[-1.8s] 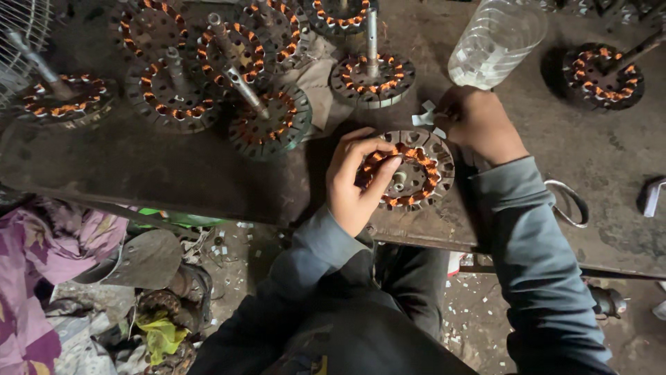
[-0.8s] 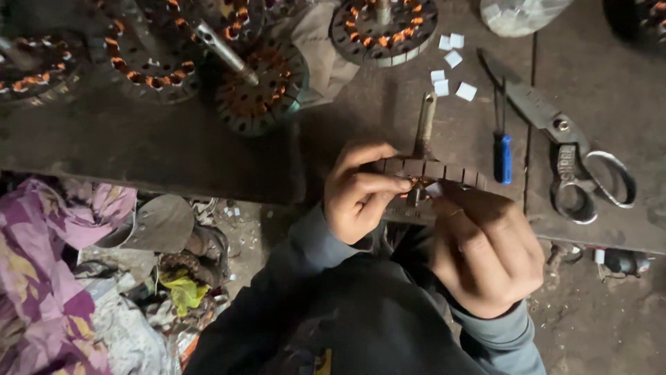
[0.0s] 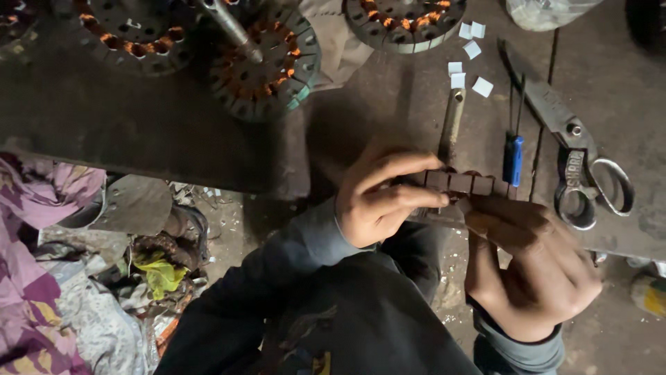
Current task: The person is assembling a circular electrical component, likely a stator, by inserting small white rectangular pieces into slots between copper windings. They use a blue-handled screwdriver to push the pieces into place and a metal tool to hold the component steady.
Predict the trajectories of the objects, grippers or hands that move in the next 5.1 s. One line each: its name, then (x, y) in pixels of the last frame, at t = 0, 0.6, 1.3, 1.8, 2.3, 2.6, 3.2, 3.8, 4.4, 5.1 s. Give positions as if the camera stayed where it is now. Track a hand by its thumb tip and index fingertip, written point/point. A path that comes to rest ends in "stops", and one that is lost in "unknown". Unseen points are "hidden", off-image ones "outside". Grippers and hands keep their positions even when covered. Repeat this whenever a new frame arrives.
copper-wound stator with metal shaft: (454, 184) (465, 199) (468, 204) (463, 189) (445, 186) (447, 186) (441, 194) (449, 190) (443, 189) (443, 195)
blue-handled screwdriver: (515, 142) (515, 142) (515, 142) (515, 142) (517, 152) (632, 249) (559, 180) (532, 167) (517, 160) (509, 171)
small white insulation piece: (481, 211) (490, 218) (490, 214) (490, 211) (483, 207) (484, 208) (484, 220) (486, 215) (483, 210) (532, 221)
left hand: (420, 195)/(439, 198) (460, 218)/(467, 174) (462, 228)/(465, 187) (448, 210)/(450, 170) (437, 210)/(430, 168) (438, 210)/(431, 166) (440, 212)/(428, 174) (444, 209)/(432, 173) (431, 208)/(428, 175) (432, 216)/(430, 180)
right hand: (483, 221)/(483, 212) (507, 224)/(507, 223) (500, 249)/(504, 224) (502, 225)/(513, 211) (526, 186)/(544, 185) (583, 214)/(583, 204) (518, 206)/(563, 184) (503, 219)/(524, 187) (514, 208)/(515, 188) (528, 226)/(544, 222)

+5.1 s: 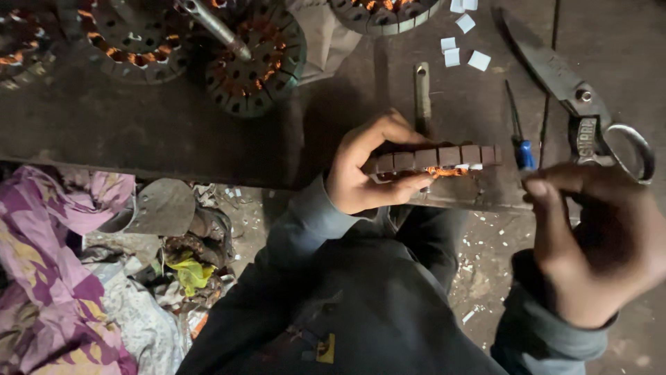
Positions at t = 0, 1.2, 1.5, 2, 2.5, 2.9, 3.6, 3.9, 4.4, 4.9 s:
copper-wound stator with metal shaft: (434, 160) (421, 169) (425, 168) (429, 160) (427, 162) (433, 157) (440, 150) (445, 146) (444, 138) (438, 155)
small white insulation piece: (529, 179) (448, 187) (451, 182) (452, 174) (450, 177) hidden hidden hidden hidden (487, 165)
left hand: (424, 183)/(418, 146) (426, 190)/(421, 154) (430, 191)/(422, 153) (434, 184)/(425, 146) (435, 186)/(431, 147) (432, 180)/(434, 142) (446, 175)/(441, 129) (454, 152)/(451, 111) (444, 156)/(440, 114) (445, 172)/(444, 122)
right hand: (525, 185)/(541, 179) (482, 190)/(466, 189) (487, 183)/(469, 186) (480, 178)/(466, 177) (480, 183)/(467, 179) (478, 185)/(453, 175) (465, 172)/(461, 167) (451, 167)/(457, 149) (489, 155)/(469, 144) (494, 165)/(519, 176)

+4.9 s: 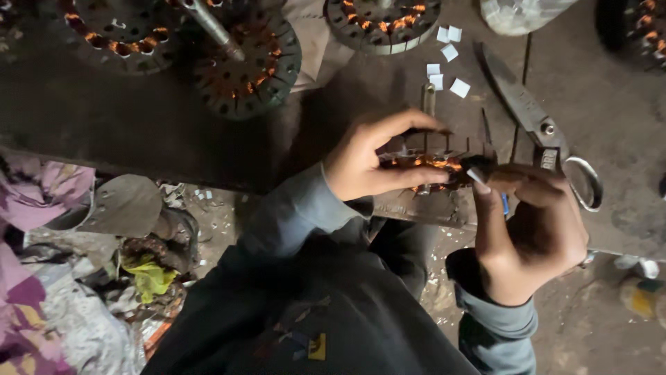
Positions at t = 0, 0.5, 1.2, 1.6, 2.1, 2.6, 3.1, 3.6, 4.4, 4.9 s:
copper-wound stator with metal shaft: (432, 164) (435, 170) (442, 176) (439, 173) (442, 171) (432, 171) (430, 174) (429, 176) (434, 178) (439, 178)
small white insulation piece: (477, 176) (475, 195) (447, 213) (499, 212) (455, 189) (448, 191) (446, 193) (449, 204) (451, 196) (464, 198)
left hand: (437, 180)/(440, 133) (437, 194)/(430, 159) (430, 195)/(441, 157) (430, 191)/(440, 156) (430, 193)/(441, 155) (429, 196)/(434, 157) (426, 198)/(435, 162) (430, 205)/(440, 165) (436, 198)/(443, 168) (442, 202)/(444, 164)
right hand: (483, 177)/(505, 188) (481, 193)/(500, 203) (457, 211)/(468, 210) (498, 212)/(521, 222) (463, 210)/(473, 197) (463, 205)/(466, 199) (471, 207)/(461, 205) (473, 214)/(467, 208) (466, 202)/(465, 202) (483, 208)/(480, 206)

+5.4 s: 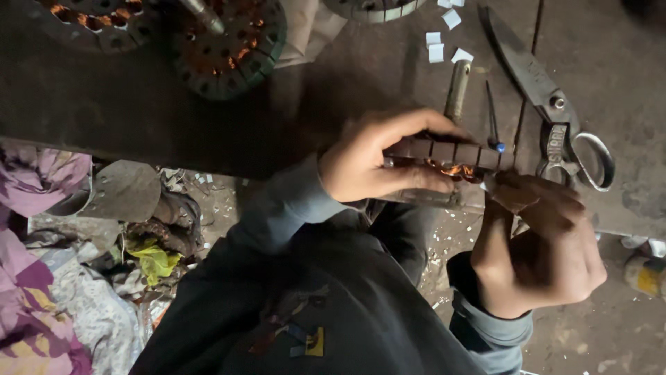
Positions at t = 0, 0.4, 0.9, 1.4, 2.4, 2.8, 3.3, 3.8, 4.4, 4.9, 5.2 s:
copper-wound stator with metal shaft: (447, 156) (452, 153) (457, 138) (459, 143) (462, 144) (465, 126) (465, 127) (476, 122) (475, 107) (475, 111) (474, 105)
small white insulation piece: (488, 183) (474, 173) (533, 86) (538, 82) (512, 156) (484, 150) (471, 151) (472, 136) (484, 121) (482, 121) (481, 129)
left hand: (448, 188)/(457, 136) (455, 180)/(451, 139) (451, 152)/(448, 90) (444, 128)/(440, 117) (421, 129)/(434, 121) (427, 140)/(440, 128) (428, 146)/(442, 135) (431, 140)/(447, 130) (439, 136)/(460, 123) (431, 138)/(442, 135) (436, 135)/(429, 124)
right hand: (510, 185)/(508, 186) (496, 185)/(494, 185) (553, 100)/(580, 112) (548, 96)/(562, 115) (530, 159)/(548, 166) (516, 162)/(504, 166) (508, 170)/(489, 164) (506, 167)/(477, 148) (520, 149)/(497, 137) (503, 145)/(485, 136) (493, 134)/(486, 119)

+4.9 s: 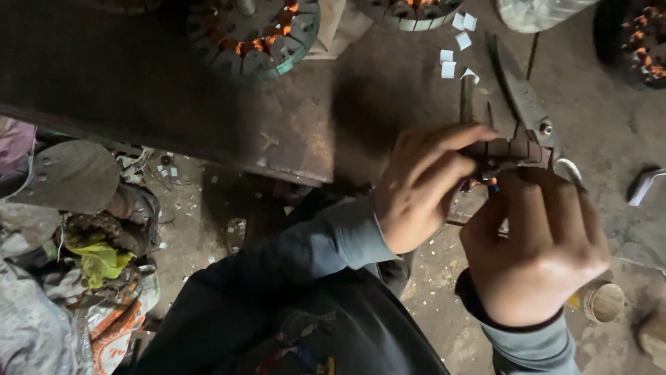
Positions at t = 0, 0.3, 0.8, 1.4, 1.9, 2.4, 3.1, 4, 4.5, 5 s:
copper-wound stator with metal shaft: (497, 156) (503, 152) (488, 177) (489, 198) (497, 183) (490, 183) (494, 193) (489, 201) (490, 198) (499, 198)
blue-handled screwdriver: (492, 172) (492, 172) (492, 172) (492, 172) (492, 172) (531, 176) (609, 221) (599, 238) (577, 231) (616, 232)
small white insulation piece: (507, 167) (504, 174) (501, 187) (496, 209) (494, 188) (491, 181) hidden hidden hidden hidden
left hand: (448, 174)/(465, 173) (456, 172)/(463, 162) (474, 202)/(463, 148) (474, 207)/(462, 178) (466, 195)/(475, 152) (479, 195)/(494, 147) (484, 208)/(506, 161) (486, 216)/(501, 173) (489, 217)/(501, 175) (493, 218)/(503, 176)
right hand: (523, 191)/(509, 181) (515, 180)/(513, 166) (482, 217)/(536, 154) (487, 217)/(528, 183) (491, 216)/(547, 171) (523, 204)/(540, 202) (641, 263)/outside outside outside outside

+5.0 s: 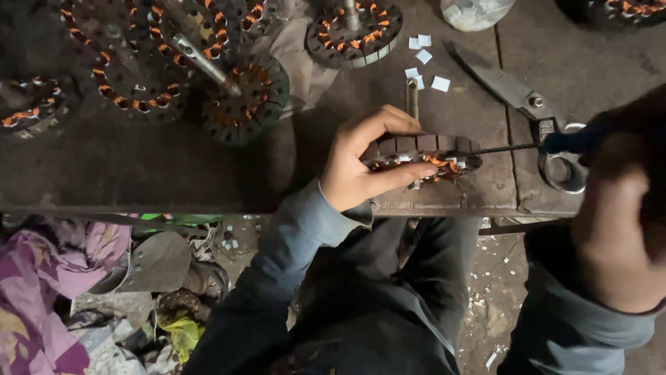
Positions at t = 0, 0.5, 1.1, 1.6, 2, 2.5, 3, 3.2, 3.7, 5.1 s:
copper-wound stator with metal shaft: (423, 155) (460, 157) (407, 159) (396, 157) (398, 162) (400, 162) (390, 153) (387, 158) (372, 155) (377, 165)
blue-handled screwdriver: (549, 144) (378, 149) (449, 140) (486, 136) (501, 149) stops
small white insulation piece: (417, 82) (417, 82) (417, 82) (417, 82) (417, 82) (413, 89) (513, 99) (461, 188) (425, 166) hidden
left hand: (428, 172)/(415, 137) (405, 149)/(386, 142) (410, 181)/(396, 141) (402, 181)/(385, 142) (393, 177)/(380, 148) (396, 179)/(381, 149) (386, 173)/(376, 148) (385, 175)/(374, 152) (377, 171)/(364, 148) (380, 186)/(374, 153)
right hand: (590, 139)/(623, 110) (344, 173)/(323, 151) (485, 122)/(481, 99) (487, 158)/(487, 147) (464, 96)/(457, 76) (432, 93)/(410, 64) (497, 109)/(485, 98) (459, 175)/(460, 165) (418, 169)/(406, 161) (438, 196)/(420, 176)

